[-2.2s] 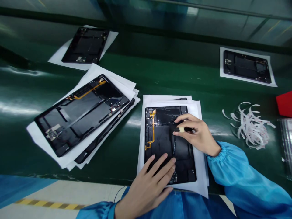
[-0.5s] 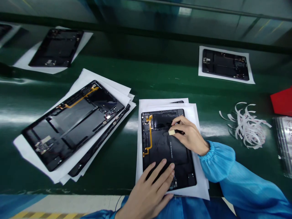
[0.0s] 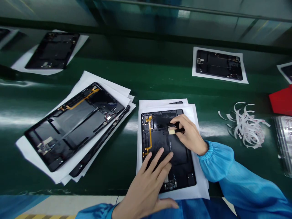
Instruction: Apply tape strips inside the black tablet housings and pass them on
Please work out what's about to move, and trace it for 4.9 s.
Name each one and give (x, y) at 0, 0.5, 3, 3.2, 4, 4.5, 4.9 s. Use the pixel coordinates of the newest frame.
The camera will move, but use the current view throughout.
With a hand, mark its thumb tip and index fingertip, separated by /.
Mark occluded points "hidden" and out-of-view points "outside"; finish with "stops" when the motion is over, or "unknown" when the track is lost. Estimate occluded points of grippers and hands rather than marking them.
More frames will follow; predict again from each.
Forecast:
black tablet housing on white sheet: (219, 65) (219, 65) (199, 63) (200, 75) (167, 153) stops
black tweezers with cream tape wrap: (174, 131) (184, 147) hidden hidden (217, 131) (208, 134) (207, 134)
left hand: (178, 203)/(170, 165) (158, 143)/(158, 136) (186, 49)/(183, 53) (196, 76)/(194, 75) unknown
right hand: (176, 128)/(171, 125) (176, 137)/(168, 131) unknown

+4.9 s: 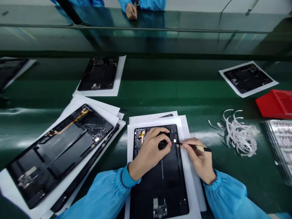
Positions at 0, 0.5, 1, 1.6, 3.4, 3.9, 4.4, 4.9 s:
black tweezers with cream tape wrap: (197, 147) (198, 148) (193, 146) (198, 147) outside (194, 167) (267, 155) (174, 162)
white tape backing strip: hidden hidden hidden hidden (170, 185) (171, 169) (247, 136) (222, 115)
left hand: (169, 143)/(170, 145) (169, 143)/(170, 146) (168, 143)/(170, 145) (170, 141)/(172, 139) outside/(177, 204) unknown
right hand: (186, 144)/(183, 146) (184, 144)/(183, 145) (182, 145)/(179, 145) (190, 144)/(185, 146) outside/(175, 200) (196, 166)/(191, 162) (256, 154)/(254, 139) (160, 164)/(159, 144)

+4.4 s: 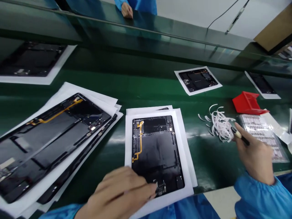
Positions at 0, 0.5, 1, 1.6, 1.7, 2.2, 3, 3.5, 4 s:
black tweezers with cream tape wrap: (239, 135) (172, 142) (166, 134) (164, 135) (164, 135) (164, 135) (163, 135) (168, 126) (185, 149)
white tape backing strip: (227, 125) (210, 109) stops
left hand: (145, 185)/(156, 181) (155, 150)/(156, 140) (165, 208)/(166, 179) (164, 197)/(166, 179) (164, 197)/(166, 178) (165, 197)/(167, 176) (165, 197)/(166, 178) (168, 208)/(162, 160) (131, 151)/(129, 147)
right hand: (232, 135)/(231, 125) (160, 145)/(159, 128) (157, 138)/(158, 138) (159, 136)/(157, 138) (159, 136)/(156, 138) (159, 136)/(158, 138) (160, 135)/(157, 138) (165, 128)/(162, 121) (179, 149)/(184, 153)

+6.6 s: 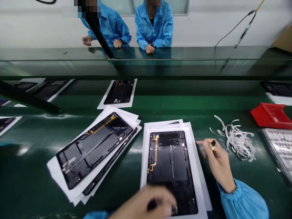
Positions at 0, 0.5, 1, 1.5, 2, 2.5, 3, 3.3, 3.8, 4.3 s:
black tweezers with cream tape wrap: (213, 146) (201, 150) (203, 150) (201, 150) (200, 149) (200, 149) (202, 149) (202, 152) (203, 154) (201, 150)
left hand: (171, 182)/(174, 177) (181, 143)/(181, 145) (179, 146)/(179, 148) stops
right hand: (203, 144)/(197, 147) (190, 147)/(189, 149) (191, 146)/(190, 148) (189, 147)/(189, 148) (188, 147)/(188, 148) (188, 146)/(188, 147) (190, 147)/(190, 148) (191, 149)/(189, 150) (191, 149)/(189, 149) (189, 147)/(188, 148)

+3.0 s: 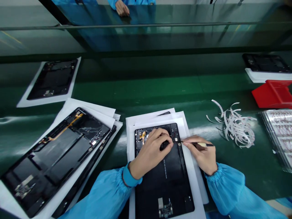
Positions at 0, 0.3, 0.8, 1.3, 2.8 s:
black tweezers with cream tape wrap: (199, 144) (199, 148) (200, 151) (198, 146) (201, 146)

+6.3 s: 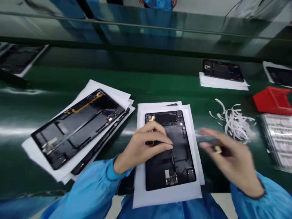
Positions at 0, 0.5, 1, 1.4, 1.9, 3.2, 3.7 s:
black tweezers with cream tape wrap: (218, 149) (183, 130) (177, 129) (174, 131) (175, 130) (175, 130) (176, 129)
left hand: (171, 145)/(172, 145) (172, 186)/(173, 168) (175, 189)/(176, 174) (174, 188)/(177, 175) (176, 187)/(176, 171) (177, 187)/(175, 170) (180, 197)/(172, 158)
right hand: (208, 142)/(206, 128) (171, 134)/(172, 136) (169, 131)/(169, 132) (172, 131)/(168, 132) (173, 130)/(168, 131) (177, 130)/(169, 130) (176, 126)/(170, 118)

